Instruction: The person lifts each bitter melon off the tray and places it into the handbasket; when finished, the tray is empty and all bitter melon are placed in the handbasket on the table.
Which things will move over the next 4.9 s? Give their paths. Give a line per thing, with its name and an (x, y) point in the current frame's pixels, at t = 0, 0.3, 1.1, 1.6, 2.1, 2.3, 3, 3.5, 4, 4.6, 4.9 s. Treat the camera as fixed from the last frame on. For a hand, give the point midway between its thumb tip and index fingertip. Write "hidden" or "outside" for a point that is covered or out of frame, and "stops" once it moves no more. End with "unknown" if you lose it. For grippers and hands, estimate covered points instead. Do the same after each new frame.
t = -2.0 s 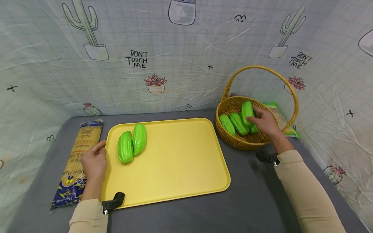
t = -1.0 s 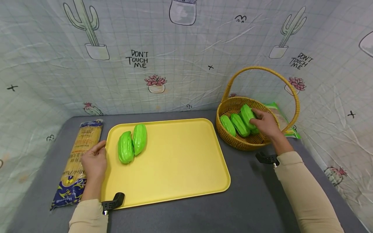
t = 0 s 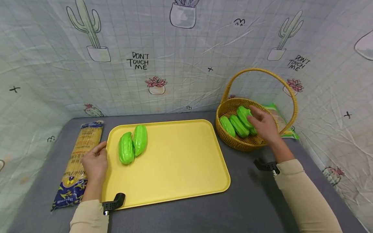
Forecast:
right hand: (248, 110) (236, 111) (190, 117) (165, 126) (149, 130) (144, 131) (138, 134) stops

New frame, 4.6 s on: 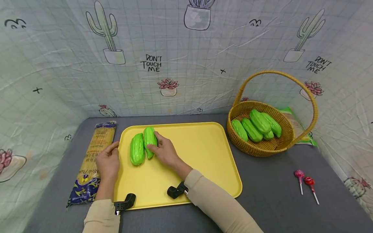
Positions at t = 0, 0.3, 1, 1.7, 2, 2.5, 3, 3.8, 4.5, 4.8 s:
green bitter melon: (150, 142) (150, 142) (154, 140) (172, 127) (190, 120) (219, 112) (241, 109) (245, 118) (248, 123) (251, 123)
right hand: (149, 137) (150, 138) (154, 135) (173, 123) (193, 117) (222, 109) (245, 105) unknown

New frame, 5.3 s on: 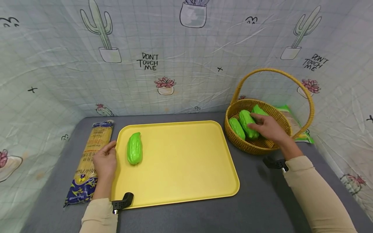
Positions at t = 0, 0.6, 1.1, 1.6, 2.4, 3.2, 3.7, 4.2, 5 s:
green bitter melon: (248, 124) (254, 119) stops
right hand: (248, 119) (257, 116) unknown

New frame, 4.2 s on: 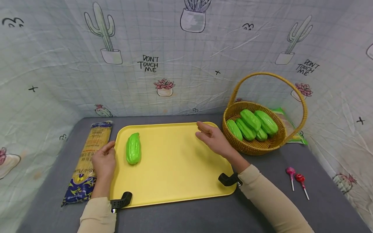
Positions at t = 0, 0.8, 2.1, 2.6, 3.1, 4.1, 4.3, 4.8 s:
green bitter melon: (133, 150) (133, 150) (132, 147) (132, 147) (131, 148) (139, 147) (140, 147) (147, 143)
right hand: (196, 128) (164, 139) (130, 141) (130, 141) (129, 142) (136, 141) (138, 141) (145, 138)

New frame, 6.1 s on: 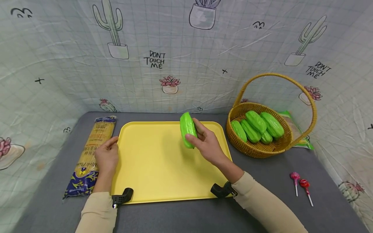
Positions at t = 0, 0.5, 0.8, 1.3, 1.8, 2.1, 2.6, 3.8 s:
green bitter melon: (188, 130) (216, 118) (231, 116) (247, 118) (247, 123) (247, 125) stops
right hand: (188, 126) (218, 115) (234, 112) (251, 113) (249, 118) (248, 120) stops

